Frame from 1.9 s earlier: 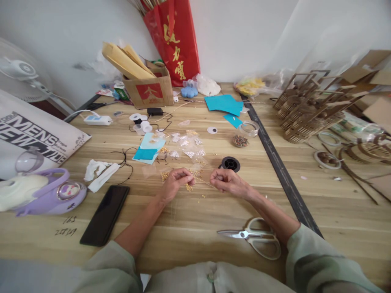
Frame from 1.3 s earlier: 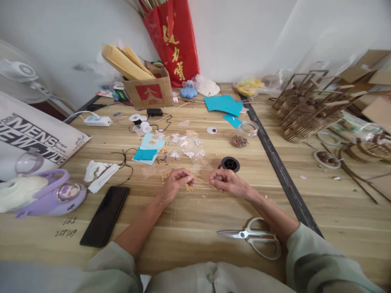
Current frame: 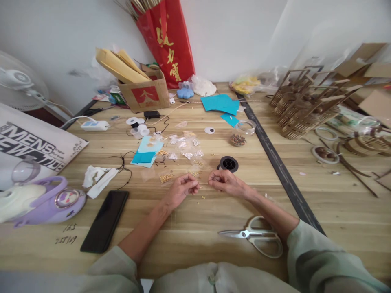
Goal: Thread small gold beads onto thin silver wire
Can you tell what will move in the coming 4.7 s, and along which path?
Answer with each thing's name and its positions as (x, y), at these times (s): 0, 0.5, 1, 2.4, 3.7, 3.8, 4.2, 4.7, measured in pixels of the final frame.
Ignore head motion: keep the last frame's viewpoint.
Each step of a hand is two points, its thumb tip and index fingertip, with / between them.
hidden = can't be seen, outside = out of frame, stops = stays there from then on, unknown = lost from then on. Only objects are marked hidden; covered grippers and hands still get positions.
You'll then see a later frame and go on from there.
right hand: (209, 184)/(211, 186) (210, 179)/(213, 181) (213, 177)/(217, 177) (216, 176)/(208, 172) (205, 190)/(203, 193) (206, 189)/(205, 192) (209, 185)/(208, 188) (211, 182)/(211, 185)

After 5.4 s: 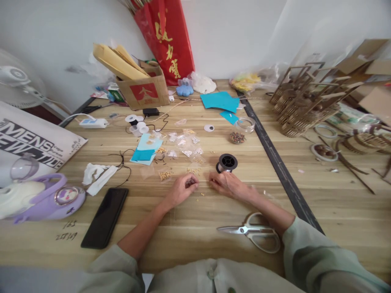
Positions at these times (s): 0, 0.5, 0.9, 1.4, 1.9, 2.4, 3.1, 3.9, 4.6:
left hand: (201, 186)/(199, 185) (198, 185)/(200, 178) (199, 171)/(206, 173) (205, 172)/(214, 174) (209, 170)/(218, 171) (215, 186)/(213, 183) (212, 187)/(209, 188) (207, 184)/(208, 185) (209, 184)/(208, 185)
right hand: (212, 182)/(213, 185) (216, 182)/(216, 183) (206, 191)/(202, 186) (207, 193)/(206, 194) (212, 187)/(212, 188) (213, 183)/(214, 185) (213, 184)/(215, 186) (211, 185)/(210, 189) (211, 183)/(213, 188)

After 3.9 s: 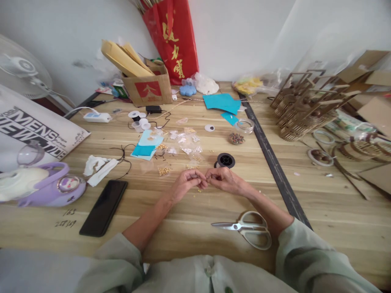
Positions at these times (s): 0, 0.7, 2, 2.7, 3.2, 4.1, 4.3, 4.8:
left hand: (204, 180)/(205, 181) (206, 180)/(205, 182) (202, 177)/(199, 178) (201, 177)/(198, 177) (203, 175)/(200, 174) (212, 179)/(212, 185) (206, 177)/(207, 182) (203, 184)/(202, 188)
right hand: (208, 181)/(207, 185) (208, 179)/(210, 184) (210, 176)/(213, 179) (210, 179)/(212, 184) (224, 163)/(219, 175) (228, 162)/(212, 172) (234, 157)/(222, 160) (232, 177)/(226, 174)

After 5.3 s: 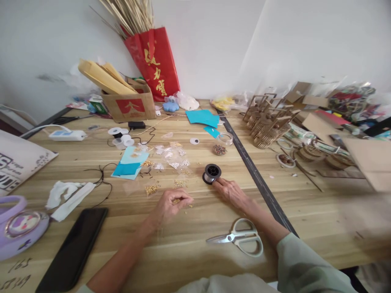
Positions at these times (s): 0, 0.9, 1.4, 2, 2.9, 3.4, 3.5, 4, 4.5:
thin silver wire with gold beads: (195, 199) (191, 197) (194, 191) (190, 192) (190, 189) (186, 179) (186, 180) (197, 196) (198, 198)
black spool of silver wire: (211, 173) (211, 173) (209, 167) (214, 176) (219, 168) stops
left hand: (193, 201)/(193, 204) (188, 197)/(188, 203) (192, 192)/(191, 197) (187, 193)/(186, 199) (179, 187)/(179, 191) (178, 180)/(179, 183) (180, 182)/(181, 186) (200, 223)/(196, 226) (200, 226)/(198, 229)
right hand: (221, 187)/(214, 187) (212, 189)/(211, 191) (216, 178)/(212, 178) (212, 193)/(211, 193) (211, 184)/(210, 183) (212, 175)/(213, 179) (212, 177)/(213, 180) (221, 205)/(222, 208) (212, 207)/(213, 212)

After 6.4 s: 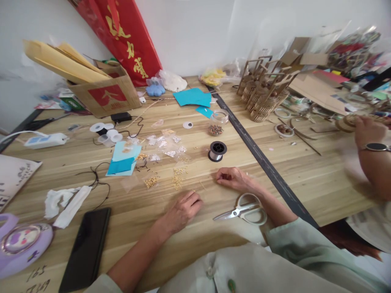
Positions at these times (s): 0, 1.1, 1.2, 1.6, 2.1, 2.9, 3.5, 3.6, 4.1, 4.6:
left hand: (199, 206)/(202, 208) (197, 203)/(198, 205) (198, 204)/(198, 206) (198, 204)/(199, 207) (200, 204)/(200, 206) (201, 205)/(201, 206) (204, 212)/(205, 214) stops
right hand: (219, 182)/(218, 182) (225, 175)/(224, 175) (226, 173)/(225, 174) (228, 172)/(228, 173) (230, 170)/(229, 171) (230, 170)/(229, 172) (231, 172)/(231, 173) (231, 171)/(232, 172) (213, 187)/(214, 189) (213, 187)/(207, 189)

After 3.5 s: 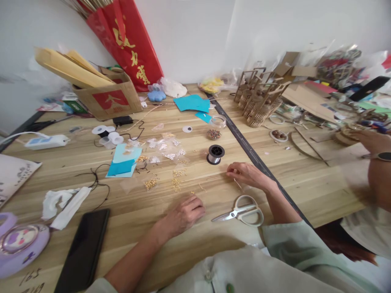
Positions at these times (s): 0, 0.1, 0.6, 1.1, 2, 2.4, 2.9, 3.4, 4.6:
left hand: (203, 213)/(204, 215) (204, 214)/(204, 215) (204, 213)/(204, 216) (203, 213)/(203, 216) (202, 210)/(204, 211) (202, 208)/(204, 210) (201, 208)/(204, 210) (201, 209)/(205, 209) (197, 202)/(200, 201)
right hand: (228, 174)/(229, 175) (229, 173)/(229, 174) (211, 188)/(212, 191) (212, 189)/(206, 191) (206, 195)/(202, 192) (207, 196)/(208, 200) (204, 200)/(200, 196) (202, 203)/(200, 201) (200, 203)/(200, 205)

